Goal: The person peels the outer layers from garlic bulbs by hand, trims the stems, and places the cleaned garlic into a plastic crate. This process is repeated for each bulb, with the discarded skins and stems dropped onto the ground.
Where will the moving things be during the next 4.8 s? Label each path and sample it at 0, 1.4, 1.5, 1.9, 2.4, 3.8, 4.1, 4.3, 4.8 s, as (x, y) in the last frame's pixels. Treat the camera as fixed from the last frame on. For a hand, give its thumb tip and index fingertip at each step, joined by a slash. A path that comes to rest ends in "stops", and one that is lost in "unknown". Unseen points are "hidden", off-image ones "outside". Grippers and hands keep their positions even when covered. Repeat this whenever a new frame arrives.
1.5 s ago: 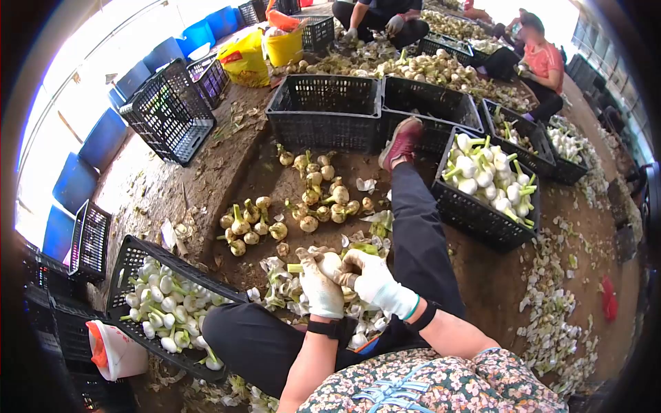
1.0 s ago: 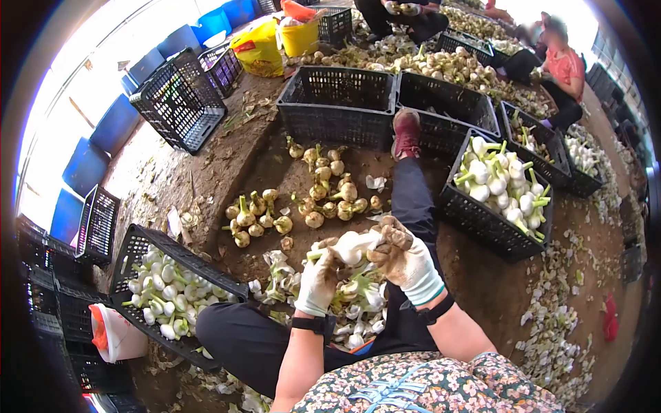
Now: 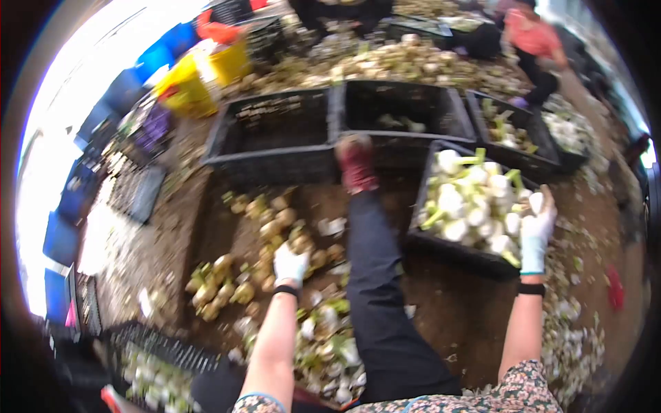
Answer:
garlic bulb with green stem: (299, 244) (271, 396) (271, 395) (277, 384) (263, 398) (319, 384) (476, 228) (501, 210) hidden
left hand: (305, 250)/(290, 245) outside/(245, 382) outside/(248, 381) (276, 392)/(267, 365) (275, 410)/(242, 379) (209, 352)/(215, 343) (283, 318)/(264, 309) (307, 290)/(293, 264) (314, 286)/(304, 262)
right hand: (525, 202)/(535, 185) (295, 392)/(281, 379) (300, 390)/(285, 381) (307, 385)/(291, 379) (301, 370)/(292, 337) (347, 396)/(312, 388) (463, 237)/(480, 211) (492, 229)/(505, 205) (340, 296)/(333, 282)

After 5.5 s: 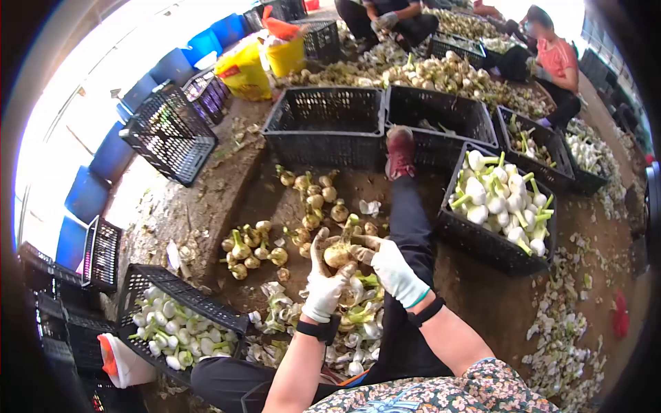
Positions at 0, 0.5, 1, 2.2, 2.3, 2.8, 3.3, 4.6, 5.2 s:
garlic bulb with green stem: (339, 253) (304, 309) (294, 324) (324, 313) (323, 317) (315, 318) (318, 327) (319, 306) (323, 327)
left hand: (354, 267)/(324, 232) (320, 320)/(296, 283) (301, 334)/(276, 311) (308, 320)/(304, 310) (303, 318)/(299, 311) (297, 317)/(294, 306) (273, 310)/(280, 303) (311, 317)/(297, 304) (276, 306)/(275, 306)
right hand: (354, 250)/(346, 241) (325, 309)/(315, 295) (319, 321)/(311, 311) (327, 315)/(323, 295) (327, 322)/(321, 300) (332, 321)/(314, 302) (347, 315)/(307, 323) (331, 313)/(314, 319) (341, 329)/(328, 341)

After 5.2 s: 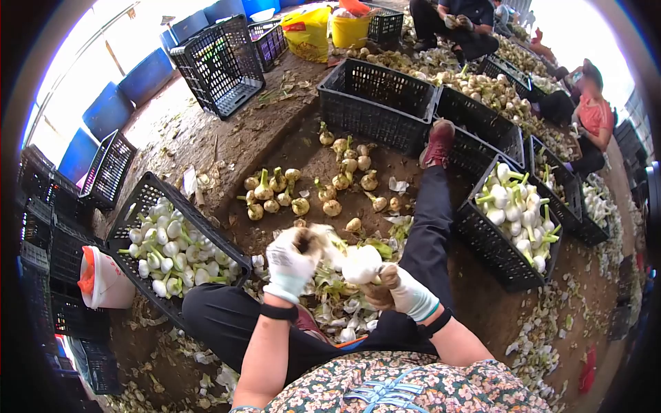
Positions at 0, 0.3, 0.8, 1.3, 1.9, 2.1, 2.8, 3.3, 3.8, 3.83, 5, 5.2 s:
garlic bulb with green stem: (360, 264) (364, 261) (476, 200) (530, 217) hidden hidden hidden hidden hidden hidden hidden hidden
garlic bulb with green stem: (353, 225) (353, 225) (353, 225) (357, 221) (356, 218) (328, 237) (317, 254) (317, 262) (320, 260) (321, 253) hidden hidden
garlic bulb with green stem: (332, 208) (332, 208) (332, 208) (332, 208) (332, 208) (332, 208) (332, 208) (332, 208) (332, 208) (332, 208) (330, 205) (318, 221)
left hand: (312, 237)/(311, 236) (333, 247)/(339, 236) (333, 274)/(337, 262) (363, 226)/(352, 215) (354, 236)/(351, 205) (344, 254)/(327, 222) (314, 260)/(311, 241) (333, 278)/(313, 235) (328, 279)/(309, 234) (326, 275)/(307, 234) (224, 228)/(233, 225) (283, 228)/(281, 227)
right hand: (381, 266)/(356, 283) (389, 258)/(360, 269) (490, 198)/(484, 190) (529, 218)/(542, 214) (365, 210)/(359, 207) (350, 229)/(339, 216) (348, 261)/(334, 244) (343, 259)/(337, 246) (340, 257)/(338, 245) (339, 256)/(337, 245) (330, 211)/(325, 207) (321, 222)/(320, 210)

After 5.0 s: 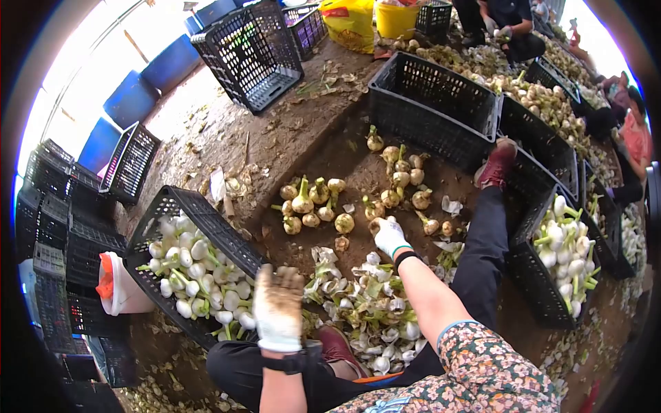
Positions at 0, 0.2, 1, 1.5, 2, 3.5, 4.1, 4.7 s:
garlic bulb with green stem: (377, 225) (366, 250) (363, 307) (361, 308) (359, 323) (537, 254) hidden hidden
garlic bulb with green stem: (421, 199) (421, 199) (421, 199) (421, 199) (421, 199) (421, 199) (438, 196) (374, 257)
left hand: (260, 272)/(270, 268) (330, 271)/(327, 265) (383, 327)/(355, 297) (377, 328)/(355, 294) (373, 346)/(351, 302) (415, 287)/(385, 246) (400, 267)/(376, 244) (403, 276)/(368, 237)
right hand: (378, 234)/(373, 228) (371, 255)/(370, 241) (387, 320)/(379, 302) (404, 318)/(389, 309) (394, 319)/(397, 290) (543, 253)/(543, 242) (446, 187)/(447, 181) (409, 245)/(399, 235)

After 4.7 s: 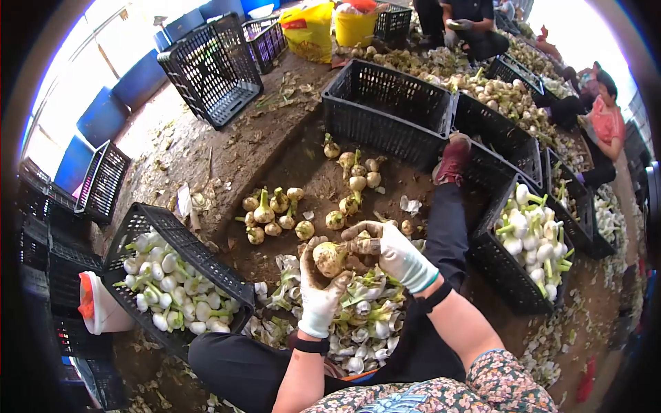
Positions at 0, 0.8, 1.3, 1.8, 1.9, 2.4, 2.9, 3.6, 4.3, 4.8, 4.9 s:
garlic bulb with green stem: (329, 258) (322, 292) (318, 299) (315, 303) (315, 302) (317, 321) (312, 311) (325, 292) (530, 216) hidden hidden
large garlic bulb with green stem: (263, 214) (263, 214) (263, 214) (263, 214) (263, 214) (263, 214) (263, 214) (263, 214) (265, 211) (322, 204) (342, 215)
left hand: (351, 272)/(316, 238) (329, 334)/(302, 296) (343, 335)/(308, 308) (334, 335)/(320, 304) (332, 336)/(323, 307) (343, 363)/(310, 308) (333, 350)/(304, 307) (315, 307)/(328, 279) (276, 217)/(255, 204) (332, 218)/(313, 182) (352, 237)/(328, 185)
right hand: (353, 242)/(345, 234) (364, 309)/(342, 294) (347, 319)/(340, 299) (361, 322)/(345, 310) (364, 313)/(348, 295) (356, 322)/(349, 295) (340, 327)/(336, 313) (365, 292)/(354, 271) (524, 214)/(527, 209) (340, 197)/(349, 179) (347, 193)/(348, 192)

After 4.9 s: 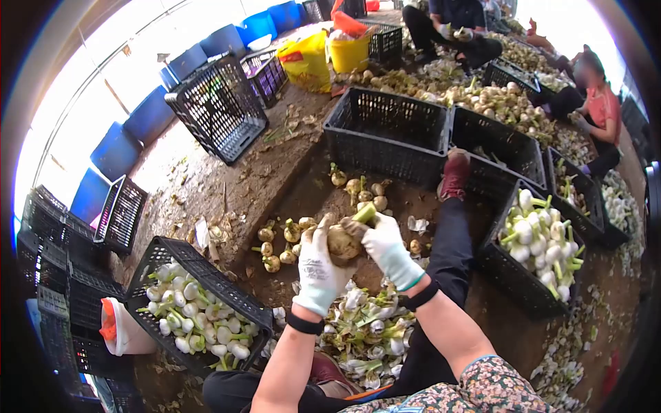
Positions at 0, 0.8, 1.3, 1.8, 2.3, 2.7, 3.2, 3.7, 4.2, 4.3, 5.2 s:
large garlic bulb with green stem: (344, 242) (337, 373) (326, 349) (328, 333) (332, 356) (331, 358) (336, 359) (316, 353) (437, 282) (470, 242) hidden
left hand: (355, 261)/(328, 217) (340, 357)/(325, 350) (344, 350)/(308, 324) (311, 323)/(323, 310) (339, 366)/(322, 320) (354, 363)/(320, 318) (355, 359)/(332, 330) (288, 340)/(297, 324) (346, 281)/(340, 271) (338, 280)/(327, 271) (257, 256)/(267, 250)
right hand: (346, 222)/(348, 221) (366, 357)/(345, 330) (351, 335)/(341, 315) (369, 329)/(348, 318) (392, 288)/(389, 283) (361, 341)/(349, 330) (355, 345)/(351, 331) (371, 304)/(380, 288) (446, 256)/(442, 253) (480, 230)/(478, 223) (439, 208)/(428, 197)

